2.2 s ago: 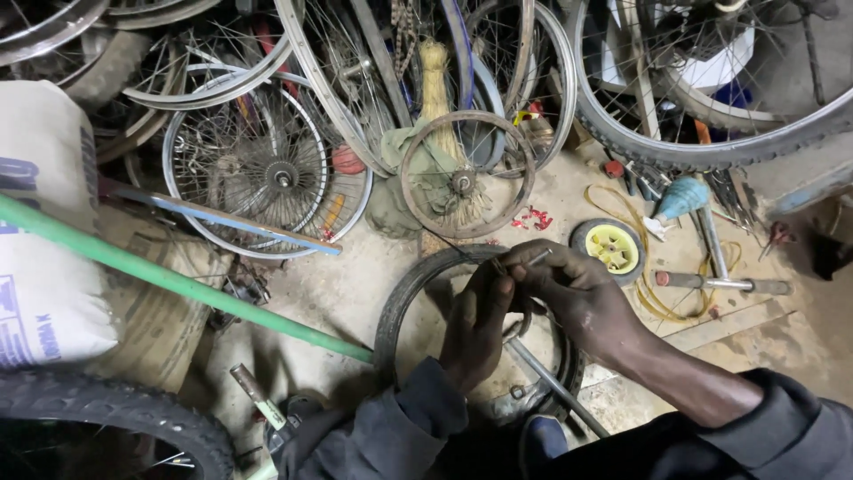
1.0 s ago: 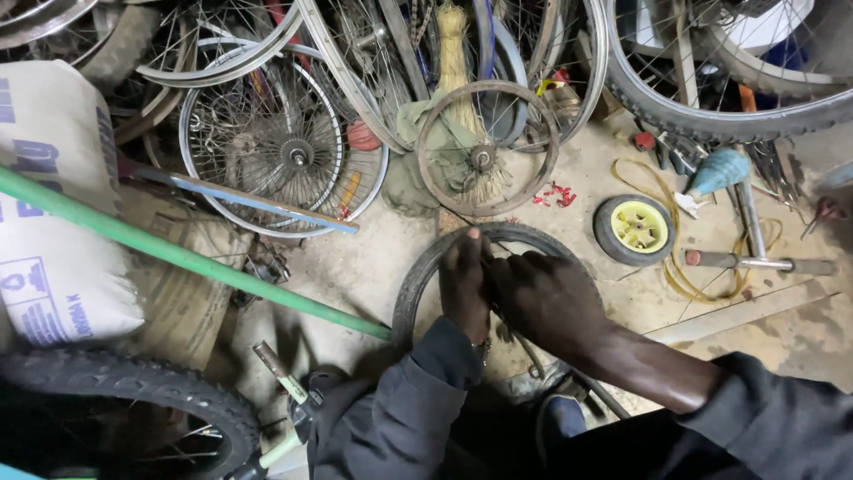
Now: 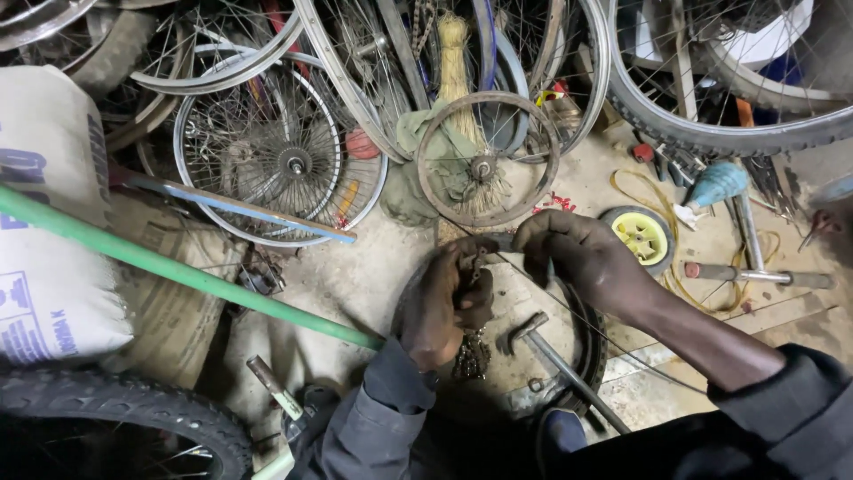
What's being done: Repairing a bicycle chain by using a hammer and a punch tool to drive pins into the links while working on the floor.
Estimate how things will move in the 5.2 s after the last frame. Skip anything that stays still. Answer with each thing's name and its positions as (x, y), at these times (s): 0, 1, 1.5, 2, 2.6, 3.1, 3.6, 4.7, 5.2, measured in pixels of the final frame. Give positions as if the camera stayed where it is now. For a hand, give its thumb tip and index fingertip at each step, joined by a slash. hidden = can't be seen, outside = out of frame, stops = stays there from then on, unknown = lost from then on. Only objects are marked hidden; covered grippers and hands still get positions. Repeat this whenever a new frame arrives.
short length of bicycle chain: (473, 271) (520, 275) (549, 322) (544, 314) (536, 321) (529, 301) (530, 285) (455, 306) (443, 305)
left hand: (460, 245)/(499, 247) (514, 274)/(525, 269) (535, 323)/(551, 318) (530, 313)/(542, 311) (524, 322)/(537, 318) (525, 305)/(538, 302) (530, 292)/(551, 281) (431, 245)/(444, 223) (392, 237)/(403, 212)
right hand: (548, 247)/(521, 244) (535, 279)/(531, 277) (570, 333)/(557, 336) (569, 307)/(555, 323) (594, 309)/(589, 316) (587, 300)/(568, 289) (582, 304)/(566, 294) unknown

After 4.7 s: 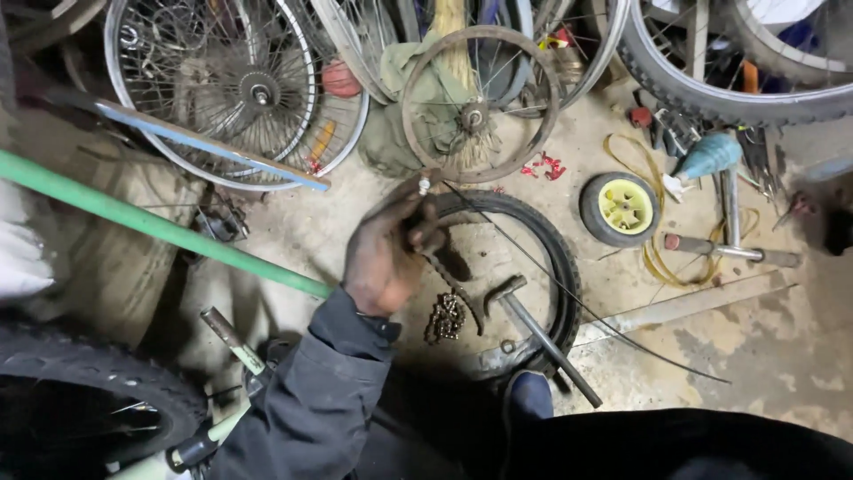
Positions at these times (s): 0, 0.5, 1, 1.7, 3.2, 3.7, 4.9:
short length of bicycle chain: (440, 269) (426, 267) (450, 270) (511, 246) (525, 275) (526, 266) (523, 257)
left hand: (417, 198)/(435, 173) (373, 185)/(387, 156) (423, 205)/(445, 176) (510, 261)/(528, 234) (541, 282)/(510, 296) (534, 277)/(523, 266) (531, 265)/(541, 236)

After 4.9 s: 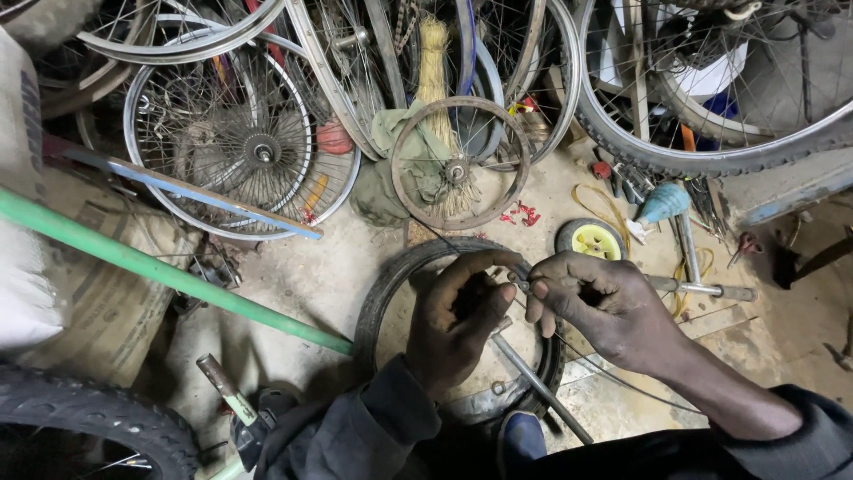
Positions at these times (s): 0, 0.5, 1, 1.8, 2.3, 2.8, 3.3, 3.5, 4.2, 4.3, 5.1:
short length of bicycle chain: (504, 277) (499, 288) (508, 276) (508, 278) (506, 281) (508, 285) (513, 303) (518, 309) (521, 315) (522, 314) (509, 323)
left hand: (511, 283)/(517, 260) (514, 297)/(512, 283) (503, 297)/(516, 259) (501, 291)/(500, 272) (502, 298)/(503, 280) (505, 297)/(508, 282) (521, 316)/(518, 306) (521, 324)/(517, 317) (525, 326)/(514, 325) (525, 327)/(512, 329) (514, 337)/(505, 329)
right hand: (537, 288)/(524, 292) (537, 283)/(533, 315) (545, 272)/(534, 284) (548, 283)/(534, 272) (549, 278)/(539, 261) (548, 281)/(537, 264) (541, 305)/(526, 283) (549, 315)/(529, 290) (559, 313)/(540, 300) (556, 315)/(532, 298) (549, 327)/(529, 320)

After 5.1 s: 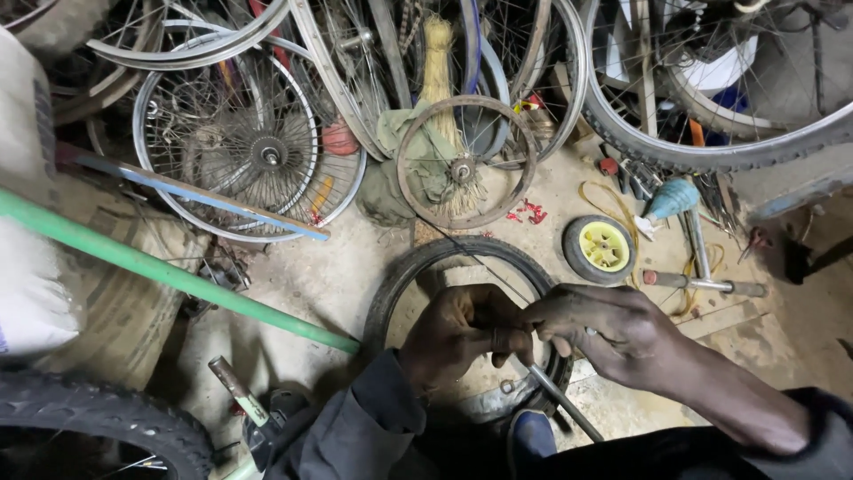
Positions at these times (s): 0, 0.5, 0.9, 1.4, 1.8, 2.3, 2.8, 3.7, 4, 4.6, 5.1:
short length of bicycle chain: (522, 327) (518, 324) (428, 310) (544, 320) (547, 333) (448, 334) (423, 350) (523, 317) (523, 317) (463, 395) (464, 392)
left hand: (528, 341)/(518, 333) (532, 332)/(520, 303) (534, 320)/(525, 293) (552, 332)/(543, 328) (555, 343)/(547, 339) (551, 333)/(548, 336) (532, 323)/(528, 332) (523, 320)/(526, 327) (523, 317)/(531, 331) (519, 316)/(536, 332) (518, 312)/(533, 324)
right hand: (563, 331)/(543, 323) (565, 325)/(540, 313) (565, 315)/(544, 308) (571, 300)/(589, 338) (571, 321)/(580, 354) (562, 317)/(562, 335) (545, 312)/(541, 317) (542, 297)/(551, 339) (539, 290)/(569, 341) (537, 290)/(565, 344) (539, 304)/(547, 339)

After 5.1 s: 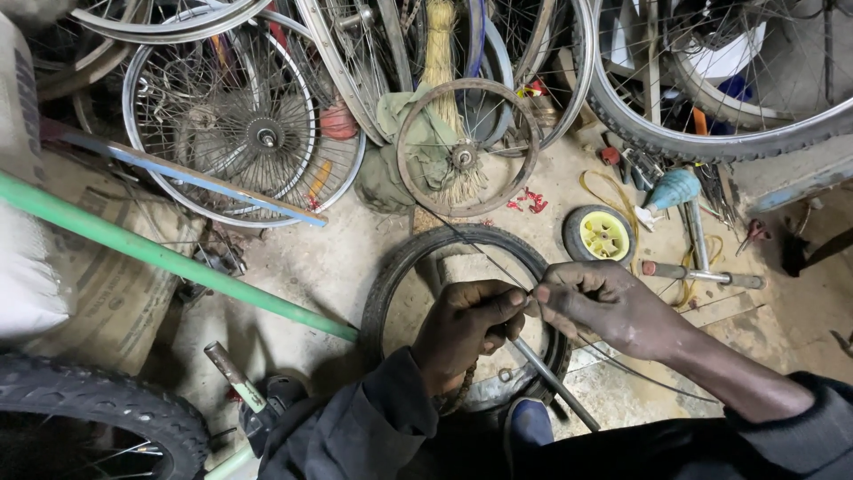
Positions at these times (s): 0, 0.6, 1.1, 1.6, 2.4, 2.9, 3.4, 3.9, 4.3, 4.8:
short length of bicycle chain: (467, 377) (527, 296) (412, 314) (497, 276) (462, 301) (418, 331) (414, 329) (410, 334) stops
metal-handled claw hammer: (536, 364) (536, 364) (536, 364) (536, 364) (536, 364) (536, 364) (536, 364) (536, 364) (527, 348) (531, 304)
left hand: (522, 296)/(537, 308) (521, 302)/(529, 300) (515, 303)/(509, 301) (499, 285)/(490, 279) (466, 288)/(464, 285) (480, 290)/(477, 286) (474, 289)/(473, 284) (471, 291)/(471, 286) (473, 292)/(473, 289) (470, 282)/(467, 284)
right hand: (544, 287)/(552, 323) (556, 292)/(535, 306) (537, 292)/(525, 288) (527, 287)/(511, 271) (480, 332)/(483, 324) (493, 291)/(495, 290) (491, 283)/(495, 282) (510, 306)/(516, 296) (523, 353)/(528, 337) (523, 315)/(528, 294)

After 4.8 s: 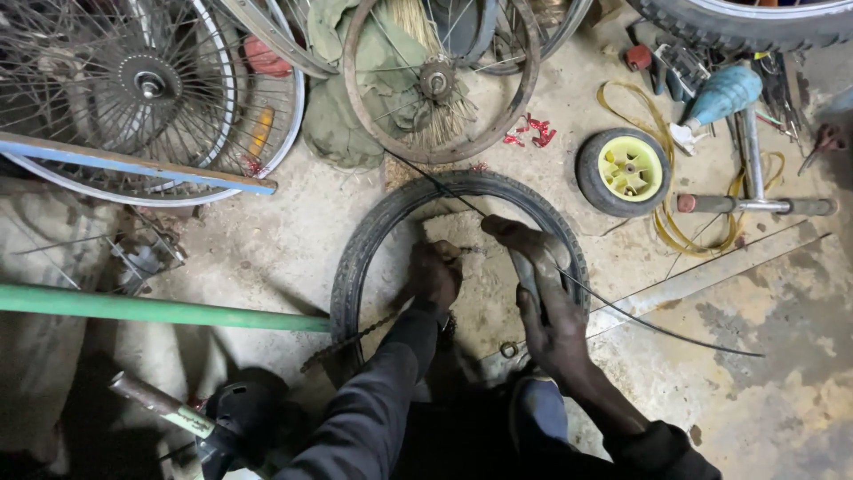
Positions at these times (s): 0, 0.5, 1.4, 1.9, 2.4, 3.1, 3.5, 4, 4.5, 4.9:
short length of bicycle chain: (380, 324) (382, 323) (376, 328) (379, 326) (379, 327) (434, 279) (449, 251) (445, 251) (423, 249) (418, 262)
metal-handled claw hammer: (530, 283) (529, 286) (535, 292) (538, 289) (538, 297) (532, 336) (524, 333) (521, 333) (527, 335) (540, 334)
left hand: (454, 249)/(452, 252) (453, 249)/(439, 253) (459, 250)/(453, 256) (461, 250)/(454, 248) (458, 257)/(452, 251) (475, 244)/(475, 243) (474, 232)/(474, 225) (469, 229)/(474, 218) (443, 202)/(450, 195) (482, 248)/(479, 245)
right hand: (521, 298)/(526, 268) (519, 295)/(525, 263) (520, 294)/(525, 253) (523, 300)/(526, 268) (532, 301)/(540, 275) (527, 346)/(524, 317) (522, 346)/(521, 318) (521, 346)/(519, 319) (526, 346)/(525, 319) (536, 340)/(535, 316)

